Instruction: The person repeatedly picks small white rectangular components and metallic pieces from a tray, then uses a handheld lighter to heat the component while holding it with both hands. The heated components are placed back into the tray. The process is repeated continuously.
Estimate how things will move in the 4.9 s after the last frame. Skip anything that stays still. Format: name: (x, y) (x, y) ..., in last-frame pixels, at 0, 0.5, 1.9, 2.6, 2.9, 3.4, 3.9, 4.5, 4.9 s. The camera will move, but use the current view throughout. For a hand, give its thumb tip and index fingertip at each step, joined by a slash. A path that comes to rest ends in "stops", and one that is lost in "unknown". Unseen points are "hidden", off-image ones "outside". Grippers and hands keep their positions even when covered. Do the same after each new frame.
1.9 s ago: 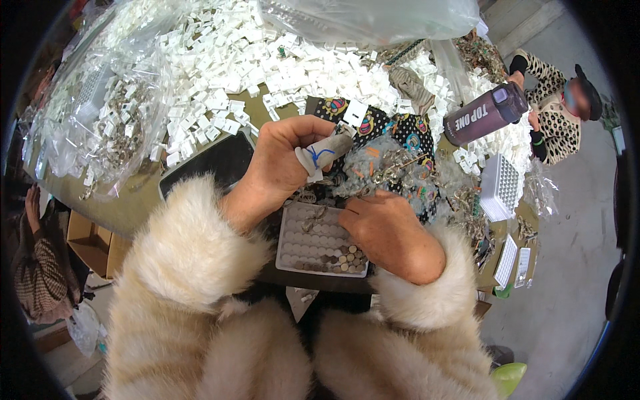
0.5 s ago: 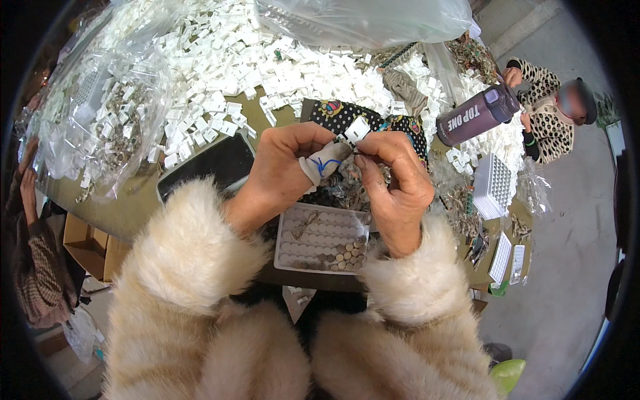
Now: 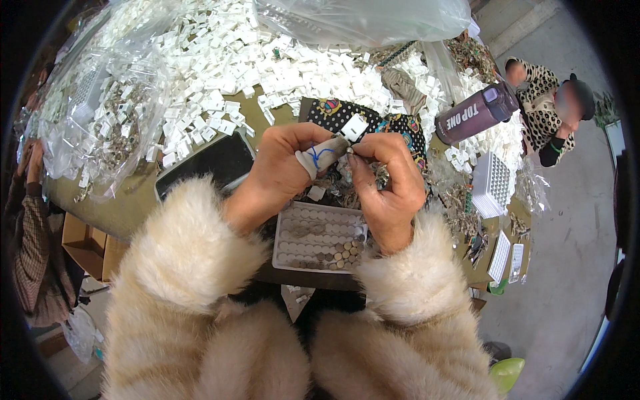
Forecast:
white battery case with LED wire: (353, 129) (358, 125) (367, 142) (356, 157) (355, 159) (323, 110) (331, 116) (337, 129) (345, 143)
left hand: (338, 147)/(344, 147) (342, 156)/(353, 143) (346, 159)/(351, 156) (339, 161)/(348, 152) (341, 162)/(348, 159) (305, 112)/(316, 102) (311, 123)/(325, 106) (322, 142)/(336, 123) (336, 159)/(347, 135)
right hand: (354, 155)/(363, 147) (358, 154)/(366, 147) (361, 149)/(364, 138) (353, 177)/(358, 154) (343, 174)/(357, 148) (347, 162)/(352, 146) (334, 182)/(337, 175) (352, 171)/(351, 170) (366, 145)/(364, 140)

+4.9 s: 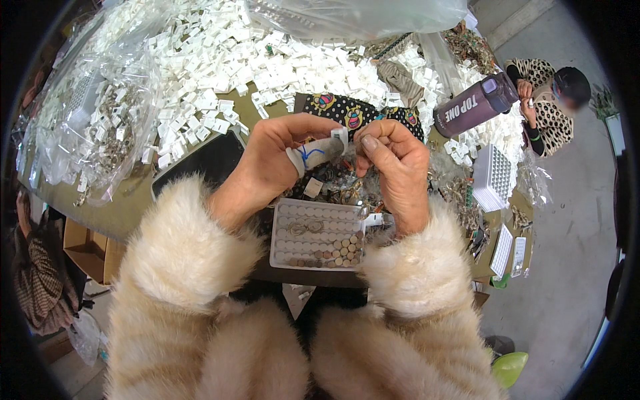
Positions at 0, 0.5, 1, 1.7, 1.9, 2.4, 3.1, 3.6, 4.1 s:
left hand: (331, 155)/(342, 130) (332, 153)/(343, 146) (328, 154)/(337, 144) (326, 145)/(335, 137) (323, 134)/(334, 132) (323, 133)/(332, 125) (320, 159)/(345, 132) (334, 155)/(342, 141) (328, 158)/(342, 133)
right hand: (362, 139)/(359, 135) (358, 144)/(364, 141) (354, 145)/(356, 143) (364, 140)/(361, 129) (361, 141)/(360, 131) (339, 163)/(341, 154) (352, 148)/(358, 142) (356, 154)/(356, 147) (354, 150)/(354, 135)

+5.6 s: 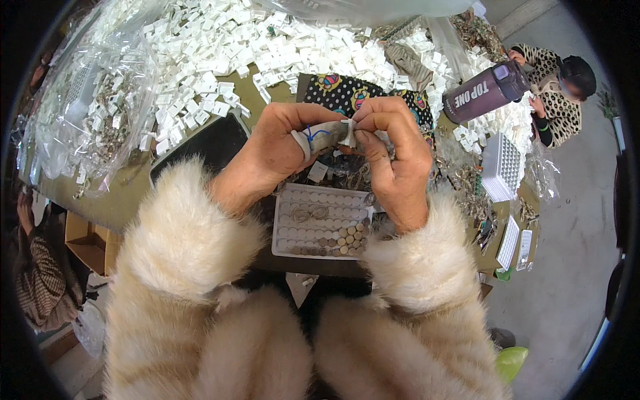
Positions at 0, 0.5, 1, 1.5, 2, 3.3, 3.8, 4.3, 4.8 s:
white battery case with LED wire: (348, 133) (267, 69) (289, 92) (307, 83) (89, 75) hidden hidden hidden hidden
white battery case with LED wire: (318, 172) (317, 171) (341, 130) hidden hidden hidden hidden hidden hidden
left hand: (329, 129)/(354, 126) (252, 51)/(299, 65) (297, 75)/(319, 93) (323, 86)/(328, 73) (96, 65)/(107, 57) (156, 87)/(161, 73) (166, 100)/(165, 105) (150, 96)/(148, 97) (91, 125)/(102, 116)
right hand: (362, 130)/(364, 123) (338, 164)/(329, 153) (341, 149)/(342, 118) (346, 136)/(362, 100) (336, 140)/(340, 124) (368, 109)/(368, 94) (370, 103)/(383, 91) (387, 101)/(396, 90) (394, 148)/(396, 124)

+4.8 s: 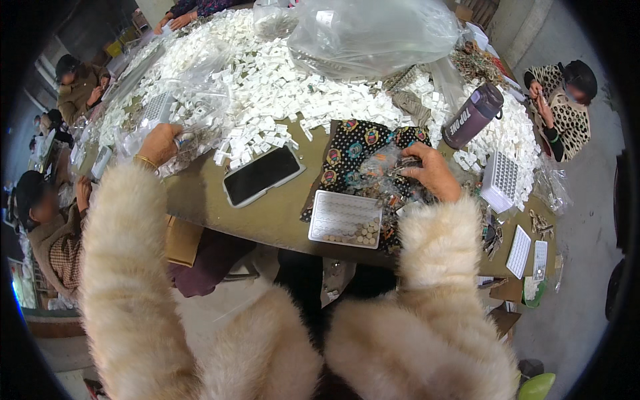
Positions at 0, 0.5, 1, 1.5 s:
green circuit board strip: (410, 160) (421, 131) (403, 139) (391, 146)
empty white plastic case: hidden hidden (307, 112) (379, 142)
left hand: (174, 140)/(182, 135) (288, 125)/(302, 122) (311, 115)/(313, 105) (372, 156)/(380, 142)
right hand: (403, 172)/(404, 154) (420, 134)/(422, 127) (403, 140)/(397, 130) (388, 147)/(384, 141)

